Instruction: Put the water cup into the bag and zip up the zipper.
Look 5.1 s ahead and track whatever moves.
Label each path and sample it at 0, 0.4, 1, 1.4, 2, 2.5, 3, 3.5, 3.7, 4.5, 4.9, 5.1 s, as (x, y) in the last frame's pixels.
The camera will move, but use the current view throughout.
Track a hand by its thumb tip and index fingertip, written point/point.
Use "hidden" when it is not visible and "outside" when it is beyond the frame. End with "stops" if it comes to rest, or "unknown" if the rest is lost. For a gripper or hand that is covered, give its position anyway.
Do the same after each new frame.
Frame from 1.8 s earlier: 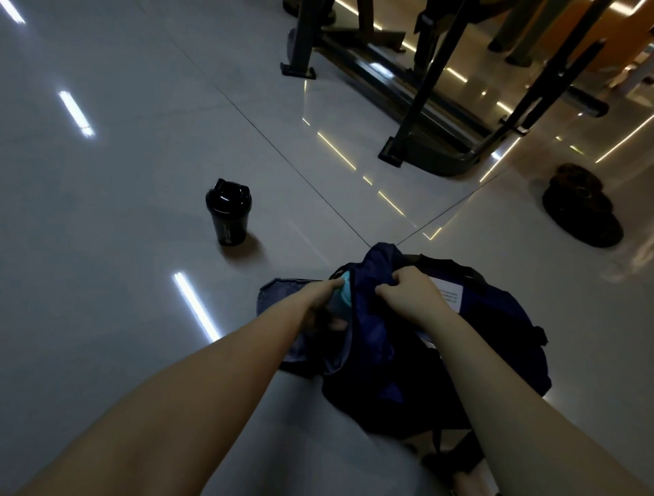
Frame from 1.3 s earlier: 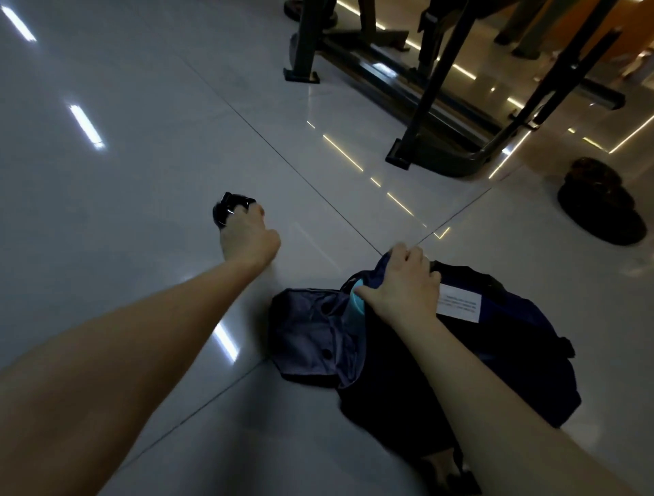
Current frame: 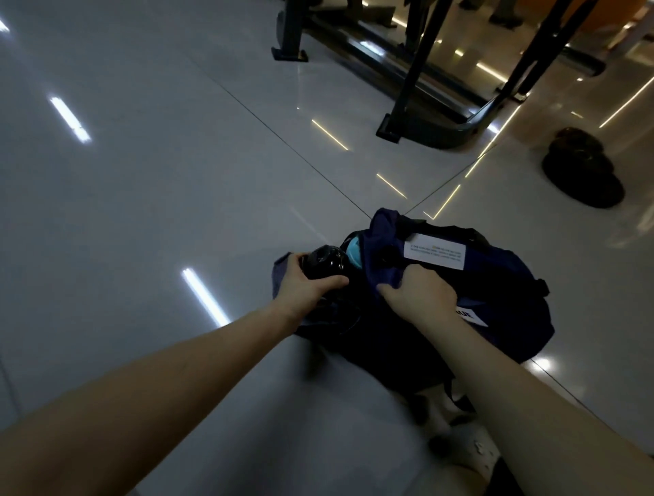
black shaker cup: (326, 266) (344, 279) (368, 279) (366, 276) (359, 283) (363, 287) (360, 286) (356, 281) (345, 283) hidden hidden hidden
left hand: (346, 282)/(316, 259) (357, 308)/(337, 265) (374, 294)/(358, 263) (369, 287)/(365, 262) (356, 281)/(353, 283) (367, 280)/(358, 298) (361, 268)/(358, 290) (367, 268)/(364, 268) (350, 271)/(356, 271) (340, 280)/(346, 279) (361, 230)/(358, 240) (359, 219)/(360, 240)
right hand: (380, 283)/(406, 283) (396, 279)/(409, 294) (406, 271)/(424, 289) (401, 276)/(414, 296) (380, 303)/(399, 285) (384, 290)/(389, 299) (381, 285)/(394, 281) (384, 288)/(392, 273) (377, 282)/(392, 276) (419, 276)/(417, 273) (383, 228)/(394, 230) (388, 223)/(393, 231)

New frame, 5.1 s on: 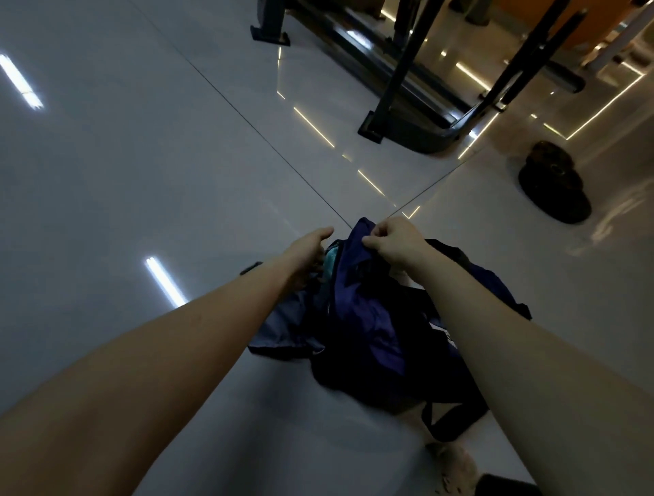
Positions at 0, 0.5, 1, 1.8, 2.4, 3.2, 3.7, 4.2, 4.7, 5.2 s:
navy duffel bag: (399, 317) (397, 320) (401, 322) (431, 345) (424, 333) (452, 353) (442, 348) (447, 359) stops
left hand: (333, 231)/(334, 254) (345, 257)/(339, 266) (325, 244)/(320, 247) (483, 244)/(476, 235) (490, 303)/(488, 305) (552, 307)/(538, 299) (501, 297)/(486, 282) (504, 302)/(486, 295) (443, 269)/(424, 256) (385, 257)/(365, 251)
right hand: (365, 238)/(370, 248) (372, 233)/(373, 248) (419, 240)/(415, 249) (584, 280)/(572, 280) (533, 309)/(523, 309) (561, 319)/(557, 320) (564, 328)/(563, 331) (501, 311)/(498, 309) (520, 310)/(516, 306) (520, 313)/(515, 308)

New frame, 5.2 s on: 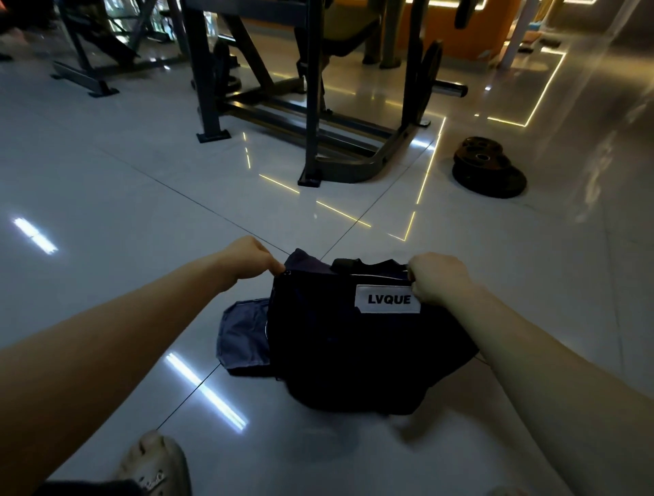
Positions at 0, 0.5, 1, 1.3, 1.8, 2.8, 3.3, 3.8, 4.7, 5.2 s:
navy duffel bag: (360, 335) (358, 331) (341, 333) (349, 330) (301, 304) (314, 322) (321, 315) (313, 321) (310, 335) (306, 333)
left hand: (286, 272)/(274, 273) (253, 260)/(252, 274) (231, 344)/(229, 346) (224, 330)/(216, 329) (210, 318)/(200, 310) (249, 328)/(249, 329) (263, 319)/(264, 320) (268, 329)/(263, 331) (310, 370)/(302, 358) (292, 341)/(292, 336)
right hand: (416, 283)/(415, 280) (303, 282)/(304, 281) (308, 277)/(306, 277) (317, 268)/(314, 269) (286, 238)/(277, 235) (264, 427)/(265, 425) (267, 419)/(262, 419) (285, 408)/(273, 409) (323, 376)/(314, 387) (313, 362)/(313, 356)

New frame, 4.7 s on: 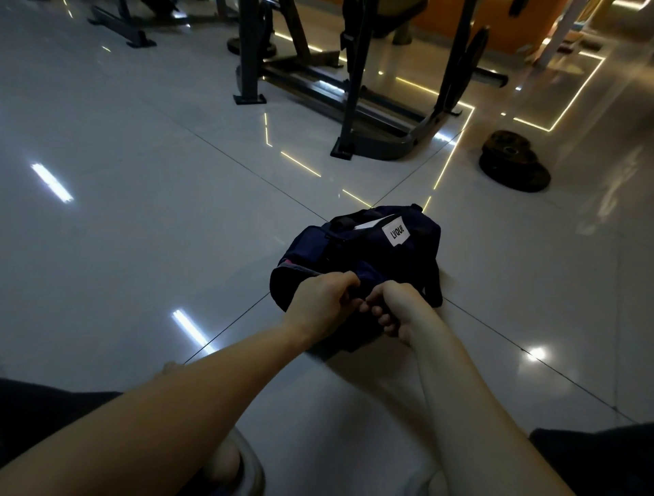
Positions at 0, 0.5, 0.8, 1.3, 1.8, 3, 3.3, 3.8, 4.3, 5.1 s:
navy duffel bag: (363, 268) (359, 266) (354, 244) (347, 225) (351, 245) (352, 261) (350, 246) (339, 257) (337, 253) (338, 220)
left hand: (359, 298)/(354, 287) (348, 271)/(346, 268) (346, 231)/(345, 230) (338, 191)/(337, 193) (318, 187)/(317, 189) (279, 232)/(278, 234) (289, 236)/(287, 239) (262, 212)/(260, 209) (279, 207)/(282, 210) (274, 191)/(273, 183)
right hand: (371, 302)/(364, 309) (362, 291)/(362, 287) (338, 260)/(353, 255) (352, 218)/(357, 225) (370, 219)/(379, 228) (337, 201)/(345, 210) (308, 184)/(316, 186) (375, 229)/(371, 218) (400, 213)/(397, 212) (400, 213)/(401, 207)

